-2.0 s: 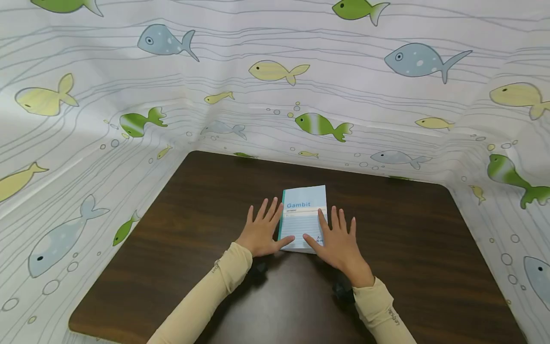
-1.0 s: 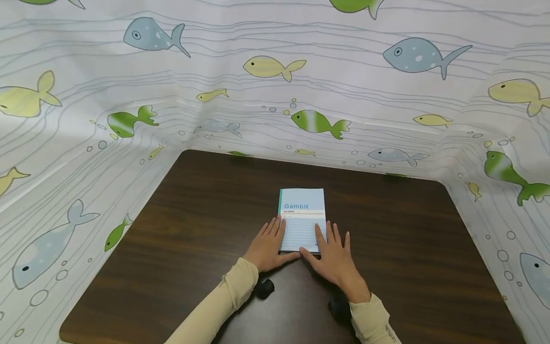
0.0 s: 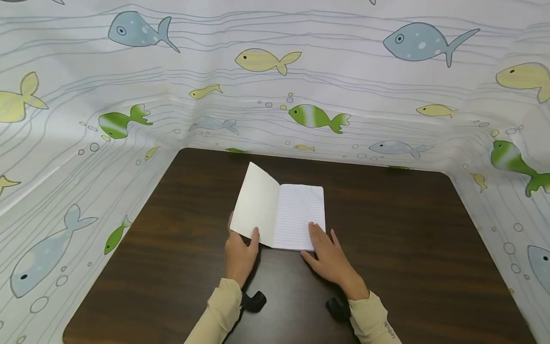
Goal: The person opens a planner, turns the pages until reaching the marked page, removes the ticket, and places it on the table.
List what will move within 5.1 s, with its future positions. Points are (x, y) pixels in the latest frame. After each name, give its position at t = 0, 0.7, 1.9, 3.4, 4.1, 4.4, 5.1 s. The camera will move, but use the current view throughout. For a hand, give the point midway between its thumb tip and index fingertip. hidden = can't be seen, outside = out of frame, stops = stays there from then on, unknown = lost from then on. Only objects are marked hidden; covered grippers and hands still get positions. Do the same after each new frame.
left hand: (244, 224) (279, 232) (283, 235) (273, 230) (273, 231) (265, 222) (281, 238)
right hand: (302, 239) (304, 237) (303, 234) (305, 227) (303, 227) (303, 229) (303, 234)

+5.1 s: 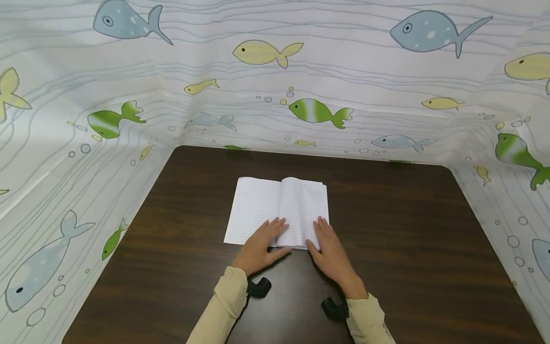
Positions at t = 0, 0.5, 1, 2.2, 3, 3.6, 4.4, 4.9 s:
left hand: (284, 237) (283, 238) (282, 237) (277, 235) (274, 238) (271, 236) (257, 219) (287, 242)
right hand: (307, 233) (311, 230) stops

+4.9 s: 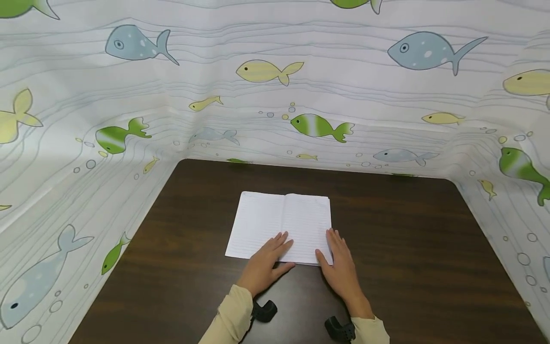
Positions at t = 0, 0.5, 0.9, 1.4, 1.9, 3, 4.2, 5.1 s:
left hand: (289, 256) (290, 256) (287, 251) (283, 250) (263, 236) (288, 254) (282, 250) (274, 243)
right hand: (317, 243) (321, 245) (316, 245) (312, 245) (322, 242) (322, 242) (313, 245) (327, 238)

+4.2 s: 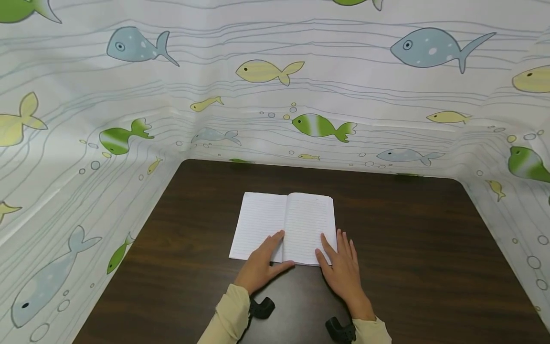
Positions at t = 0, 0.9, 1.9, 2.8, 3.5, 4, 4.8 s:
left hand: (284, 250) (276, 243) (255, 237) (278, 245) (278, 244) (288, 251) (292, 258)
right hand: (316, 245) (330, 239) (327, 241) (323, 244) (321, 245) (318, 246) (311, 252)

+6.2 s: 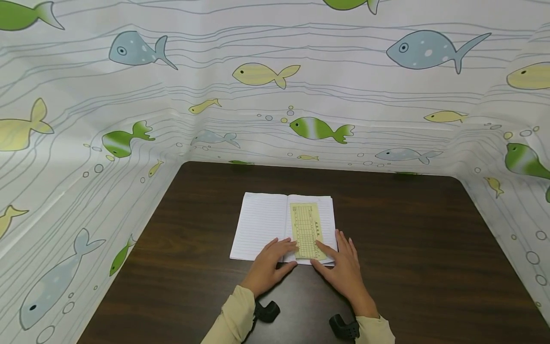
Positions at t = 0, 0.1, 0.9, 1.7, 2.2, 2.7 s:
pale yellow paper ticket: (307, 230) (307, 230) (307, 232) (315, 240) stops
left hand: (294, 259) (294, 261) (293, 265) (298, 269) stops
right hand: (310, 254) (310, 254) (311, 256) (326, 240) stops

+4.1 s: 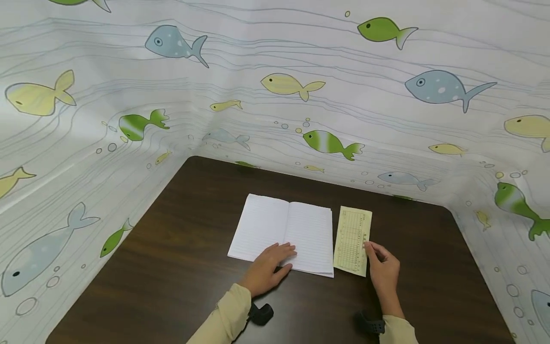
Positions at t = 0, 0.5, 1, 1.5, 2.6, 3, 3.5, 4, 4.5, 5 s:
light blue Gambit notebook: (284, 235) (284, 235) (284, 235) (284, 235) (284, 235) (284, 235) (285, 235) (296, 235) (309, 239) (307, 240)
pale yellow paper ticket: (352, 241) (378, 249) stops
left hand: (291, 262) (288, 266) (289, 268) (290, 269) (289, 267) (247, 236) (228, 231) (258, 225) (298, 266) (290, 260)
right hand: (364, 244) (391, 252) (394, 255) (394, 253) (315, 256) (313, 266) (313, 266) (315, 261) (323, 254) (312, 264)

